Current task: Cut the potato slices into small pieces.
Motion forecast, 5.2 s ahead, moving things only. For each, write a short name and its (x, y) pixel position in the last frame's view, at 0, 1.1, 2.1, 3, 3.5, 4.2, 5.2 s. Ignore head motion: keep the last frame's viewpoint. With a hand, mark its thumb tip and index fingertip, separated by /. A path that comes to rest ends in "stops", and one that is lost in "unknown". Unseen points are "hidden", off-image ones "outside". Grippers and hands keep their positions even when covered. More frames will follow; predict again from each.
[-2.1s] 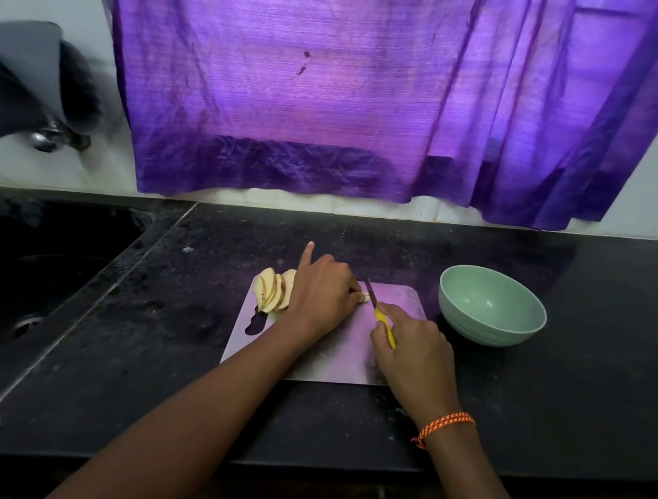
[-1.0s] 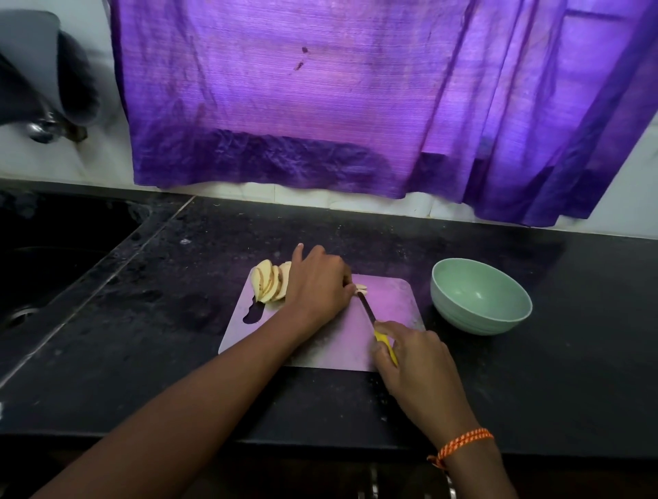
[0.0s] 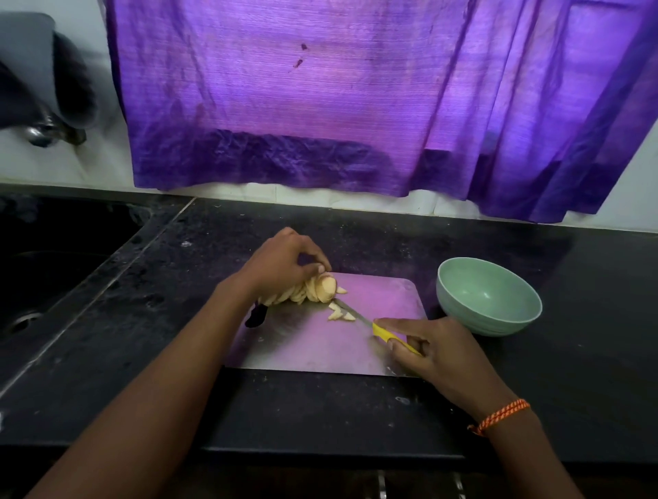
yellow-handled knife: (375, 328) (375, 325) (334, 348) (388, 305) (384, 307) stops
small potato pieces: (340, 313) (331, 323) (288, 339) (302, 337) stops
potato slice: (326, 287) (330, 277) (330, 280) (335, 283) (324, 280) (325, 270) (362, 296)
left hand: (324, 268)/(331, 269) (335, 283)/(343, 268) (334, 287)/(339, 273) (343, 295)/(344, 267) (334, 294)/(334, 262) (332, 281)/(336, 262) (365, 289)/(367, 274)
right hand: (389, 341)/(377, 319) (390, 335)/(376, 319) (352, 354)/(338, 339) (405, 311)/(396, 309) (402, 311)/(394, 312) (398, 313)/(391, 313) (384, 318)/(386, 304)

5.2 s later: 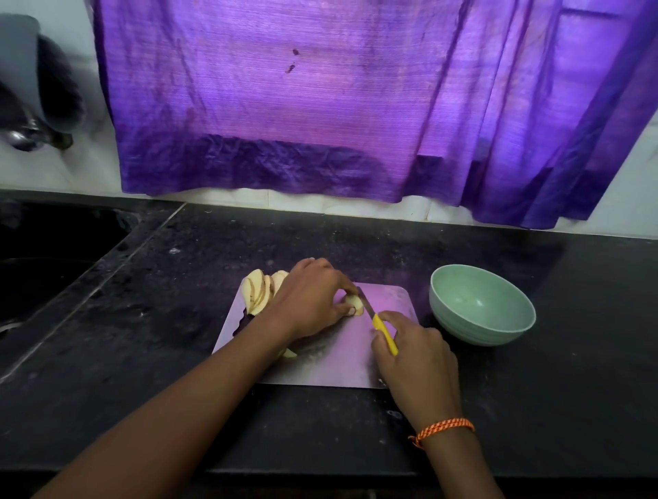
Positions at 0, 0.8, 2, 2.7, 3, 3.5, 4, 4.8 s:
yellow-handled knife: (376, 320) (369, 317) (362, 315) (363, 314) (357, 314) (368, 330) (374, 311) (359, 317)
left hand: (357, 297)/(360, 282) (359, 298)/(349, 290) (351, 290)/(346, 288) (346, 288)/(339, 279) (345, 288)/(340, 281) (350, 287)/(343, 284) (335, 283)/(335, 285) (343, 288)/(343, 288)
right hand: (376, 328)/(379, 313) (370, 320)/(369, 313) (361, 314)/(363, 313) (364, 320)/(362, 299) (359, 319)/(357, 305) (369, 336)/(367, 328) (374, 323)/(373, 297) (360, 320)/(358, 308)

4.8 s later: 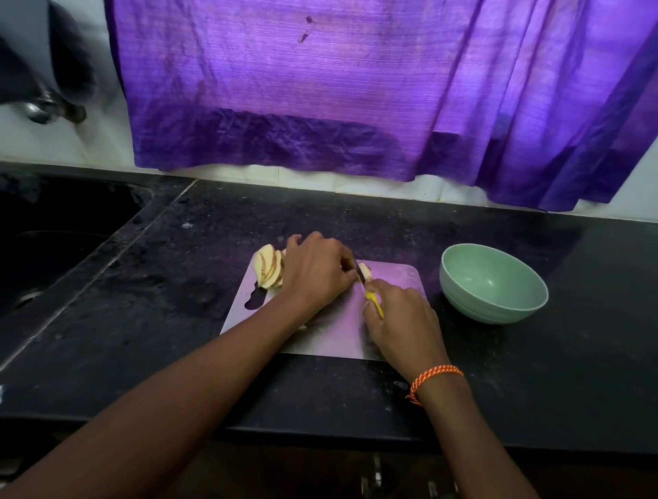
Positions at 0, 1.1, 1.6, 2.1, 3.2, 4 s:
yellow-handled knife: (368, 292) (394, 296) (386, 297) (385, 294) (378, 294) (387, 295)
left hand: (353, 265)/(352, 265) (375, 272)/(363, 264) (361, 268)/(360, 259) (373, 270)/(364, 263) (363, 264)/(357, 262) (359, 262)/(352, 252)
right hand: (369, 295)/(367, 284) (392, 305)/(395, 286) (387, 303)/(384, 282) (386, 301)/(383, 280) (380, 298)/(377, 279) (385, 308)/(384, 283)

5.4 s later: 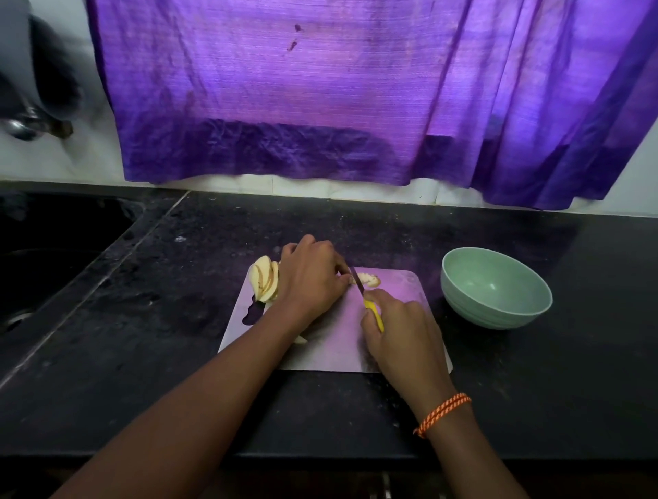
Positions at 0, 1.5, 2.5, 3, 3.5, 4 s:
yellow-handled knife: (367, 301) (396, 305) (358, 343) (397, 321) (388, 308) (391, 309)
potato slice: (366, 280) (364, 300) (328, 329) (319, 334) stops
potato slice: hidden hidden (331, 281) (332, 282) (330, 278) (334, 267)
left hand: (351, 270)/(345, 266) (349, 276)/(361, 280) (332, 274)/(336, 263) (329, 275)/(335, 261) (339, 283)/(343, 272) (338, 256)/(338, 255)
right hand: (369, 305)/(366, 287) (414, 314)/(406, 308) (363, 345)/(361, 352) (408, 324)/(407, 332) (399, 303)/(395, 307) (402, 305)/(398, 308)

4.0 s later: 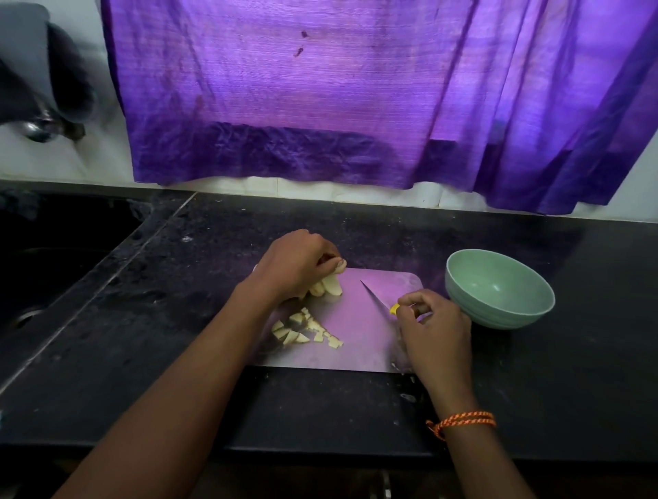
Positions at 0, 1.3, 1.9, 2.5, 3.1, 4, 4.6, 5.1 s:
yellow-handled knife: (393, 310) (396, 303) (397, 302) (389, 297) (387, 302) (401, 316) (387, 306) (390, 301)
potato slice: (337, 268) (368, 297) (369, 295) (369, 290) (369, 289) (363, 281) stops
left hand: (341, 257)/(341, 256) (369, 296)/(377, 280) (367, 291)/(380, 276) (376, 292)/(362, 276) (374, 291)/(359, 283) (367, 282)/(355, 273) stops
right hand: (403, 305)/(399, 309) (404, 309)/(402, 299) (401, 312)/(399, 306) (392, 305)/(395, 276) (388, 305)/(391, 284) (400, 322)/(403, 300) (390, 311)/(390, 302) (395, 307)/(394, 297)

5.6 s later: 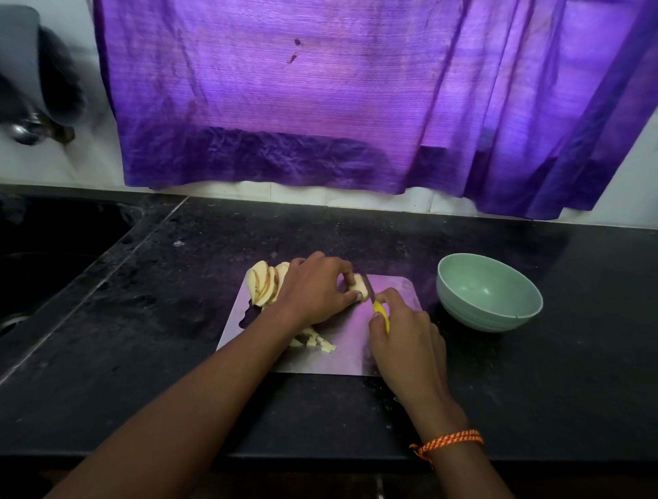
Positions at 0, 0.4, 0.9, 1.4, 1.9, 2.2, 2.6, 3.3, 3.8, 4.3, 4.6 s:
yellow-handled knife: (376, 303) (373, 302) (387, 325) (381, 313) (375, 304) (372, 304) (384, 320) (374, 304) (369, 303) (381, 324) (384, 319)
right hand: (380, 308)/(381, 285) (374, 302)/(376, 285) (384, 329)/(387, 308) (384, 317)/(385, 304) (375, 309)/(376, 288) (372, 305)/(373, 293) (384, 325)/(383, 307) (377, 307)/(378, 284) (370, 304)/(372, 287) (381, 328)/(384, 308) (384, 324)/(390, 306)

